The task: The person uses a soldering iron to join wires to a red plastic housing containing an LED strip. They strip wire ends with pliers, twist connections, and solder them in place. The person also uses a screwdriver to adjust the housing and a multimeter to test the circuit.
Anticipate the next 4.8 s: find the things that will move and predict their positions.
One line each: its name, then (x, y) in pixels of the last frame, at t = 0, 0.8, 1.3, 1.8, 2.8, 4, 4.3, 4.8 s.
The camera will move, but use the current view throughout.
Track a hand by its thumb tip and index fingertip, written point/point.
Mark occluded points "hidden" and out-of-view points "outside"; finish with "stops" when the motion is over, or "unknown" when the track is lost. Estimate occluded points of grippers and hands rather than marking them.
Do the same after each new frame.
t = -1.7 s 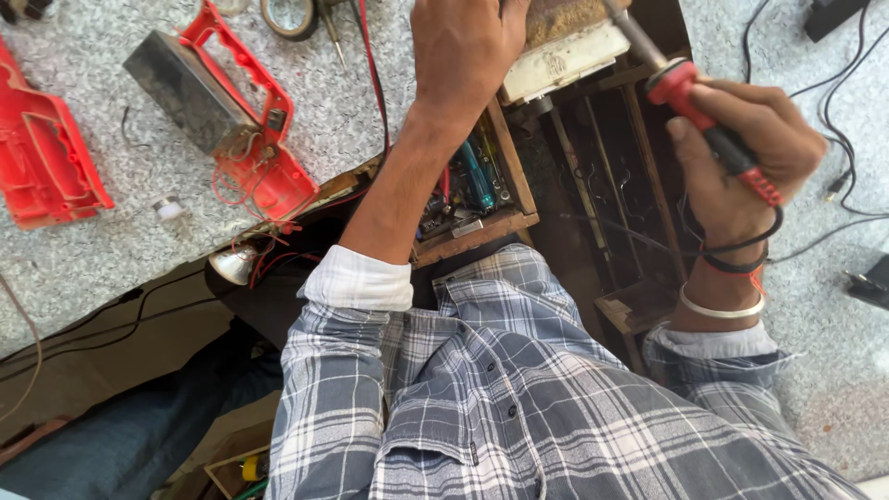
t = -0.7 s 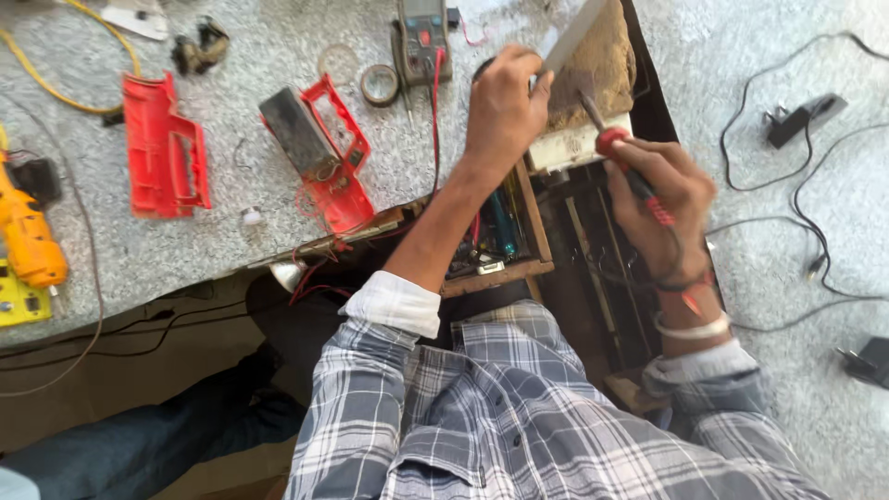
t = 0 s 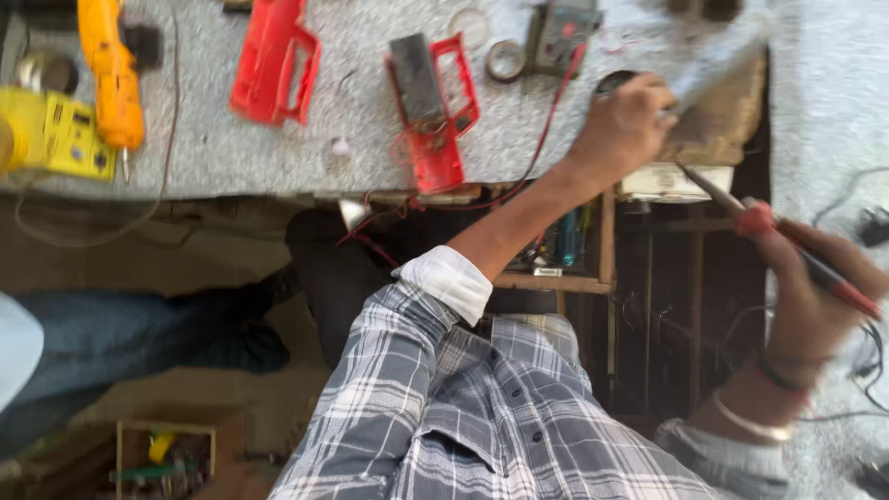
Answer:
red-handled soldering iron: (757, 222) (606, 214) (595, 211) (558, 197) (510, 224) (547, 222) stops
speckled table cover sheet: (715, 67) (658, 150) stops
red plastic housing half with battery: (432, 111) (432, 111) (432, 111) (432, 111) (430, 149) (433, 148) stops
left hand: (689, 112)/(681, 92) (418, 194)/(412, 172) (424, 183)/(415, 175) (423, 163)/(413, 142) (425, 159)/(420, 157) (415, 154)/(423, 143) (415, 154)/(423, 148) (416, 150)/(416, 153)
right hand: (761, 242)/(770, 230) (641, 223)/(630, 212) (627, 216)/(617, 207) (588, 203)/(579, 198) (511, 249)/(522, 233) (546, 250)/(566, 229) stops

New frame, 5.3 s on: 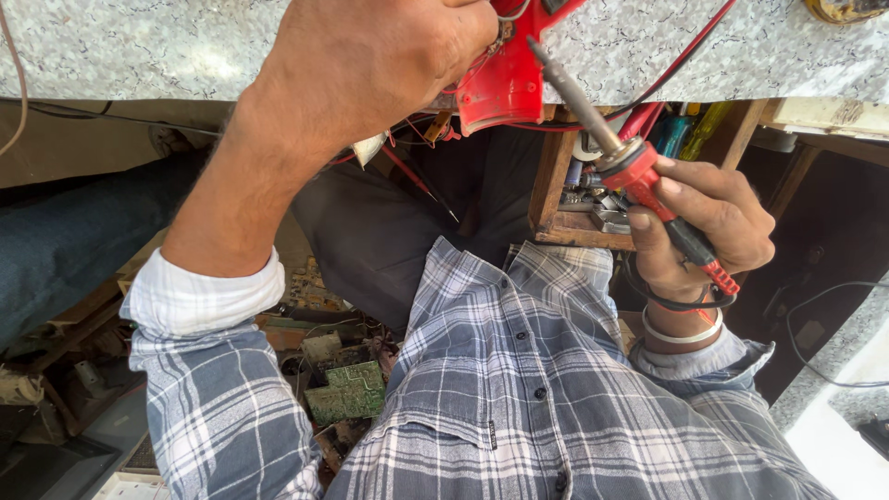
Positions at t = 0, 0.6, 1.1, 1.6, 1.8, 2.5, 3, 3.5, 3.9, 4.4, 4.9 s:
red-handled soldering iron: (631, 168) (610, 165) (611, 154) (620, 156) (618, 156) (613, 154) (614, 152) (611, 150) (633, 132) (651, 128) (637, 131)
left hand: (465, 38)/(445, 45) (462, 26)/(446, 35) (457, 15)/(432, 35) (459, 25)/(448, 37) (459, 25)/(456, 30) (461, 23)/(450, 34) (461, 17)/(448, 34) (458, 13)/(443, 34) (461, 10)/(447, 29) (453, 24)/(448, 35) (459, 12)/(461, 11)
right hand: (626, 209)/(662, 183) (606, 205)/(639, 176) (616, 197)/(644, 165) (623, 197)/(651, 166) (621, 197)/(649, 164) (616, 193)/(643, 163) (618, 194)/(647, 164) (617, 194)/(645, 162) (647, 173)/(673, 134) (669, 169)/(694, 128) (644, 172)/(679, 133)

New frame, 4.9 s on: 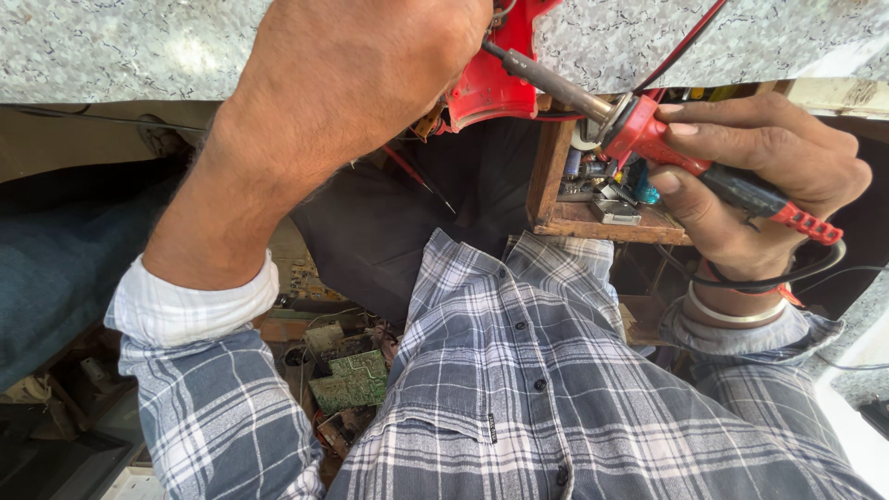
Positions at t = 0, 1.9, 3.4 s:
red-handled soldering iron: (635, 129) (670, 119) (637, 106)
red plastic housing half with battery: (503, 51) hidden (447, 6)
right hand: (642, 171)/(678, 131) (683, 168)/(721, 126) (644, 159)/(676, 113)

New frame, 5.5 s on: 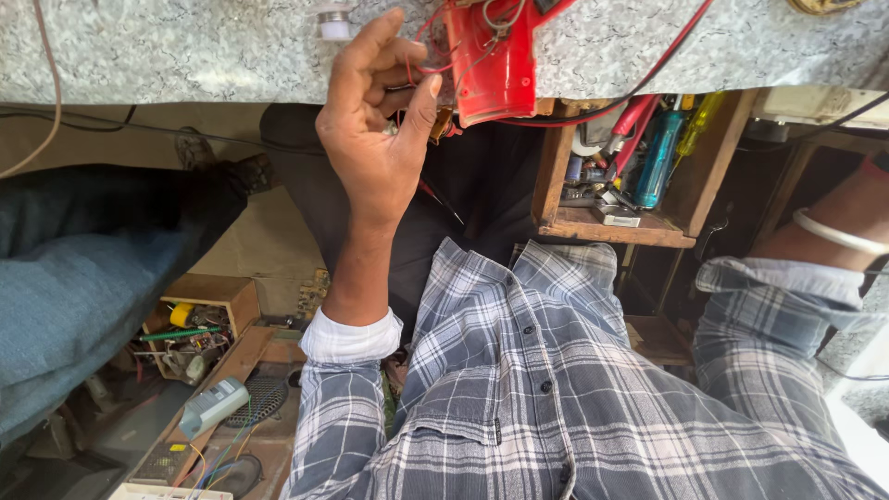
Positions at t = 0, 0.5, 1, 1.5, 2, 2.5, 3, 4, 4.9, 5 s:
silver reflector cone with wires: hidden hidden hidden hidden hidden (343, 134) (310, 86) outside stops
left hand: (440, 85)/(395, 32) (433, 70)/(393, 26) (429, 69)/(388, 23) (360, 52)/(329, 22) (482, 76)/(475, 40) (316, 83)/(294, 88) (306, 123)/(292, 127) (475, 77)/(467, 52) (475, 85)/(464, 66) (469, 81)/(460, 57)

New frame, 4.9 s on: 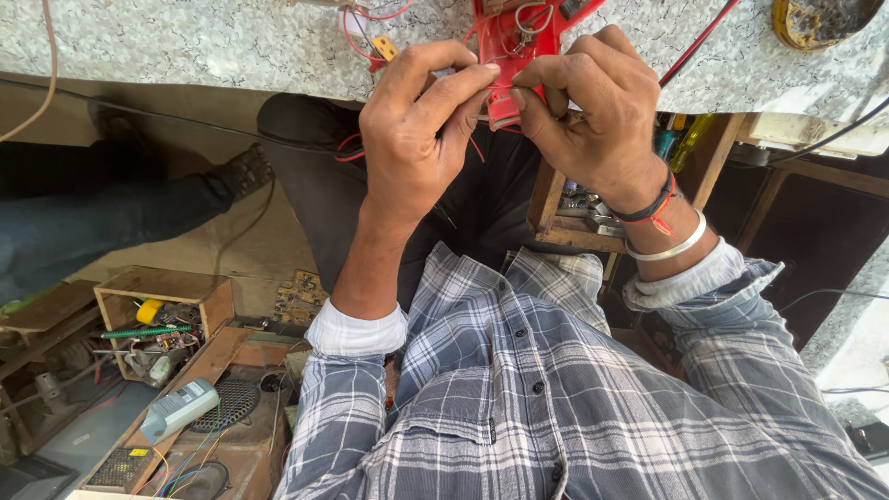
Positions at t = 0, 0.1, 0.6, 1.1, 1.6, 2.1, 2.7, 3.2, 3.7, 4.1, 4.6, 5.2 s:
short red wire: (475, 146) (476, 144) (469, 128) (517, 144) (563, 159) (606, 173) (550, 192) hidden hidden hidden hidden (493, 160)
left hand: (497, 87)/(491, 67) (492, 82)/(489, 57) (479, 39)/(460, 51) (510, 102)/(515, 59) (538, 85)/(554, 60) (520, 105)/(511, 49) (501, 139)/(476, 79) (508, 126)/(499, 77) (521, 69)/outside (529, 67)/outside (529, 80)/(559, 10) (449, 124)/(446, 116)
right hand: (522, 87)/(530, 84) (523, 88)/(531, 86) (532, 92)/(539, 84) (538, 81)/(551, 75) (544, 114)/(574, 65) (541, 109)/(559, 81) (536, 128)/(553, 106) (554, 111)/(570, 95) (570, 106)/(585, 79) (568, 109)/(587, 84) (578, 98)/(591, 81) (570, 104)/(582, 77)

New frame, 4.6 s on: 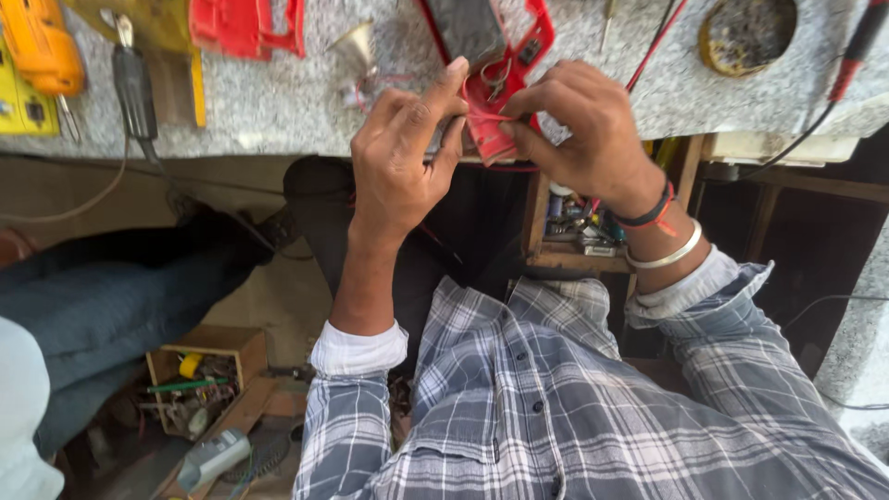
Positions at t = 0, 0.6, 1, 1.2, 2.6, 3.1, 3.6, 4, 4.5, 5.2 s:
short red wire: hidden (431, 182) (401, 162) (390, 152) (412, 171) (409, 170) (462, 157) (500, 171) (453, 238) hidden
left hand: (465, 118)/(462, 60) (404, 162)/(400, 155) (375, 142)/(384, 131) (361, 134)/(370, 124) (386, 150)/(395, 142) (387, 147)/(399, 138) (440, 170)/(439, 157) (433, 186)/(435, 176) (445, 191)/(462, 191) (394, 115)/(345, 64)
right hand: (513, 129)/(517, 113) (508, 135)/(511, 112) (518, 130)/(507, 118) (538, 93)/(542, 87) (541, 114)/(534, 101) (501, 137)/(502, 113) (492, 162)/(513, 150) (544, 156)/(562, 153) (479, 222)/(485, 208) (726, 1)/(703, 41)

